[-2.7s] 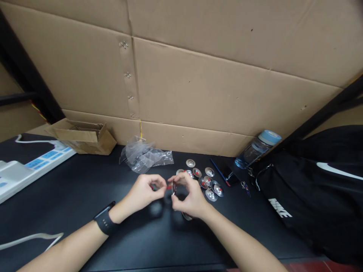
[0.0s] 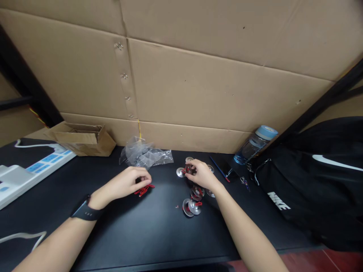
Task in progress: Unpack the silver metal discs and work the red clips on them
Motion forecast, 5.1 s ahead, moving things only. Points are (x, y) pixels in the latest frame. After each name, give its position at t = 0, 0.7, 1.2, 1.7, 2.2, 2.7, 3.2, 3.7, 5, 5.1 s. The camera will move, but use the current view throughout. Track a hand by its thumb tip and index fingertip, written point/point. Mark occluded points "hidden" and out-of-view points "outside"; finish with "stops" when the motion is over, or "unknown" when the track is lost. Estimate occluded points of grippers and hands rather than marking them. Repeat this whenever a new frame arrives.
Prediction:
silver metal disc: (189, 169) (165, 174) (189, 159) (190, 159) (190, 159) (190, 159) hidden hidden hidden hidden
silver metal disc: (180, 172) (180, 172) (180, 172) (182, 175) (167, 183) (171, 176) (189, 159) stops
silver metal disc: (195, 207) (195, 207) (195, 207) (195, 207) (195, 207) (195, 207) (195, 207) (194, 206) (164, 190) (162, 191)
red clip: hidden hidden (183, 169) (178, 175) (169, 182) (160, 184) hidden hidden hidden hidden
red clip: (199, 204) (199, 204) (199, 204) (199, 204) (199, 204) (199, 204) (199, 204) hidden (169, 190) (168, 190)
left hand: (153, 182)/(151, 186) (160, 182)/(159, 185) (146, 183)/(142, 189) (152, 184)/(149, 189) (166, 185)/(167, 185) (154, 181)/(154, 185) (145, 183)/(147, 184) (145, 177)/(145, 181) (163, 189)/(164, 189) (162, 190)/(162, 189)
right hand: (185, 174)/(185, 166) (168, 181)/(176, 173) (188, 161)/(188, 160) (186, 176)/(179, 177) (170, 189)/(167, 179) (170, 182)/(168, 169) (187, 161)/(187, 157) (202, 206)/(199, 202) (160, 202)/(158, 182) (161, 200)/(156, 181)

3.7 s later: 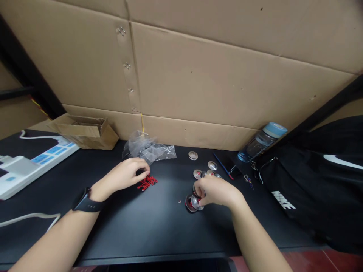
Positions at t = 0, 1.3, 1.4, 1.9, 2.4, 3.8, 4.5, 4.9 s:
silver metal disc: (197, 202) (167, 186) (165, 186) (193, 151) (192, 156) (193, 156) hidden hidden
silver metal disc: (191, 203) (191, 203) (191, 203) (191, 203) (191, 203) (170, 174) (193, 156) (194, 156)
red clip: hidden hidden hidden (188, 203) (188, 203) (173, 174) hidden hidden
left hand: (148, 172)/(148, 176) (166, 184)/(167, 184) (166, 185)/(166, 184) (147, 171)/(148, 172) (148, 173)/(148, 174) (169, 174)/(168, 172) (155, 178)/(153, 181) (156, 176)/(154, 180)
right hand: (205, 202)/(202, 199) (164, 197)/(161, 178) (164, 195)/(160, 176) (192, 154)/(191, 149) (194, 157)/(191, 155) (165, 186)/(165, 168) (190, 157)/(190, 154) (198, 175)/(194, 168)

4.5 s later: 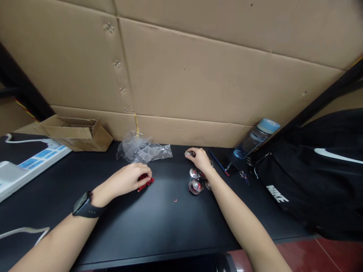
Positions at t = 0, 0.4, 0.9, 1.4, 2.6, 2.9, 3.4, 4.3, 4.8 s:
silver metal disc: (194, 173) (194, 172) (172, 171) (163, 178) (189, 154) (189, 154) (189, 154) hidden hidden
silver metal disc: (196, 185) (196, 185) (196, 185) (196, 185) (196, 185) (194, 182) (193, 177) (178, 159) (189, 155)
red clip: hidden hidden (176, 168) (168, 180) hidden hidden hidden hidden hidden
red clip: hidden hidden hidden hidden hidden hidden (196, 179) (154, 172) hidden
left hand: (151, 178)/(149, 182) (152, 176)/(150, 180) (163, 177)/(167, 171) (159, 185)/(160, 184) (147, 174)/(146, 179) (148, 176)/(149, 179) (152, 176)/(155, 179) (152, 172)/(152, 172) (144, 178)/(142, 179)
right hand: (187, 156)/(186, 153) (195, 173)/(190, 167) (175, 171)/(175, 170) (161, 192)/(165, 180) (199, 195)/(188, 177) (202, 186)/(191, 178) (197, 184)/(189, 175) (178, 166)/(176, 155) (188, 159)/(187, 153)

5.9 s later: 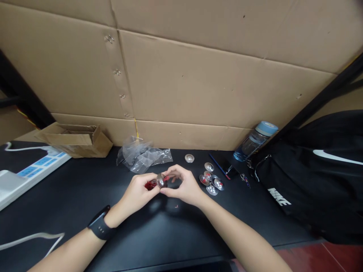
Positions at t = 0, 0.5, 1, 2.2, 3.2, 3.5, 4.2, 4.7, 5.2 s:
silver metal disc: (161, 181) (189, 158) (189, 158) (189, 158) hidden hidden hidden hidden hidden
silver metal disc: (204, 179) (204, 178) (204, 178) (176, 180) (191, 156) (189, 158) stops
silver metal disc: (209, 167) (209, 167) (209, 167) (209, 167) hidden hidden (208, 164) (170, 175) (161, 180)
red clip: (167, 179) (149, 179) hidden hidden hidden hidden hidden hidden hidden
left hand: (161, 184)/(162, 186) (145, 180)/(145, 182) (147, 178)/(146, 180) (162, 188)/(164, 191) (147, 179)/(147, 180) (143, 186)/(146, 187) (149, 182)/(149, 184) (163, 180)/(166, 175) (162, 178)/(166, 178)
right hand: (162, 193)/(165, 177) (189, 161)/(187, 157) (204, 184)/(196, 171) (178, 180)/(174, 181) (192, 154)/(192, 153) (200, 156)/(198, 156) (209, 167)/(205, 160) (173, 176)/(175, 169) (159, 193)/(164, 177)

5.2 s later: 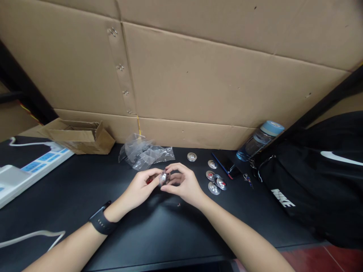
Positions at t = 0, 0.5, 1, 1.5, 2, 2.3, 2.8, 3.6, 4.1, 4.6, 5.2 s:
silver metal disc: (163, 178) (191, 156) (191, 156) (191, 156) hidden hidden hidden hidden hidden hidden hidden
silver metal disc: (212, 164) (212, 164) (212, 165) (205, 156) (190, 157) (192, 157) (192, 157) (192, 157) hidden hidden hidden
silver metal disc: (221, 184) (221, 184) (221, 184) (221, 184) (219, 183) (218, 182) (216, 182) (166, 186) (192, 156) stops
silver metal disc: (217, 179) (217, 179) (217, 179) (217, 179) (217, 179) (217, 179) (217, 179) (217, 179) (217, 180) (217, 181) (209, 179)
red clip: (223, 184) (223, 184) (223, 184) (223, 184) hidden hidden hidden (172, 184) (148, 179) hidden hidden
left hand: (164, 176)/(168, 176) (163, 180)/(166, 182) (162, 182)/(165, 184) (161, 181)/(164, 184) (161, 181)/(164, 184) (160, 181)/(164, 184) (157, 177)/(160, 179) (168, 188)/(166, 188) (152, 181)/(151, 184) (150, 180)/(150, 184) (156, 184)/(156, 188)
right hand: (162, 191)/(166, 175) (190, 158)/(189, 154) (211, 168)/(208, 161) (203, 156)/(202, 150) (194, 154)/(190, 154) (201, 157)/(197, 154) (220, 191)/(217, 178) (165, 201)/(166, 187) (191, 157)/(193, 155) (213, 183)/(214, 173) (211, 177)/(214, 178)

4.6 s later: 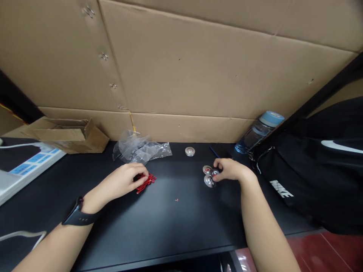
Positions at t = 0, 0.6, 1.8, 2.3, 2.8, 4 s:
silver metal disc: (216, 175) (206, 173) (161, 182) (158, 183) (160, 183) (177, 163)
red clip: hidden hidden (168, 184) (165, 184) (166, 182) (162, 190)
left hand: (146, 177)/(146, 181) (152, 181)/(152, 184) (161, 184)/(163, 183) (158, 185)/(158, 188) (155, 189)/(155, 191) (158, 191)/(158, 193)
right hand: (211, 177)/(212, 166) (208, 171)/(212, 172) (160, 195)/(159, 174) (161, 197)/(158, 179) (162, 196)/(158, 180) (178, 168)/(176, 163)

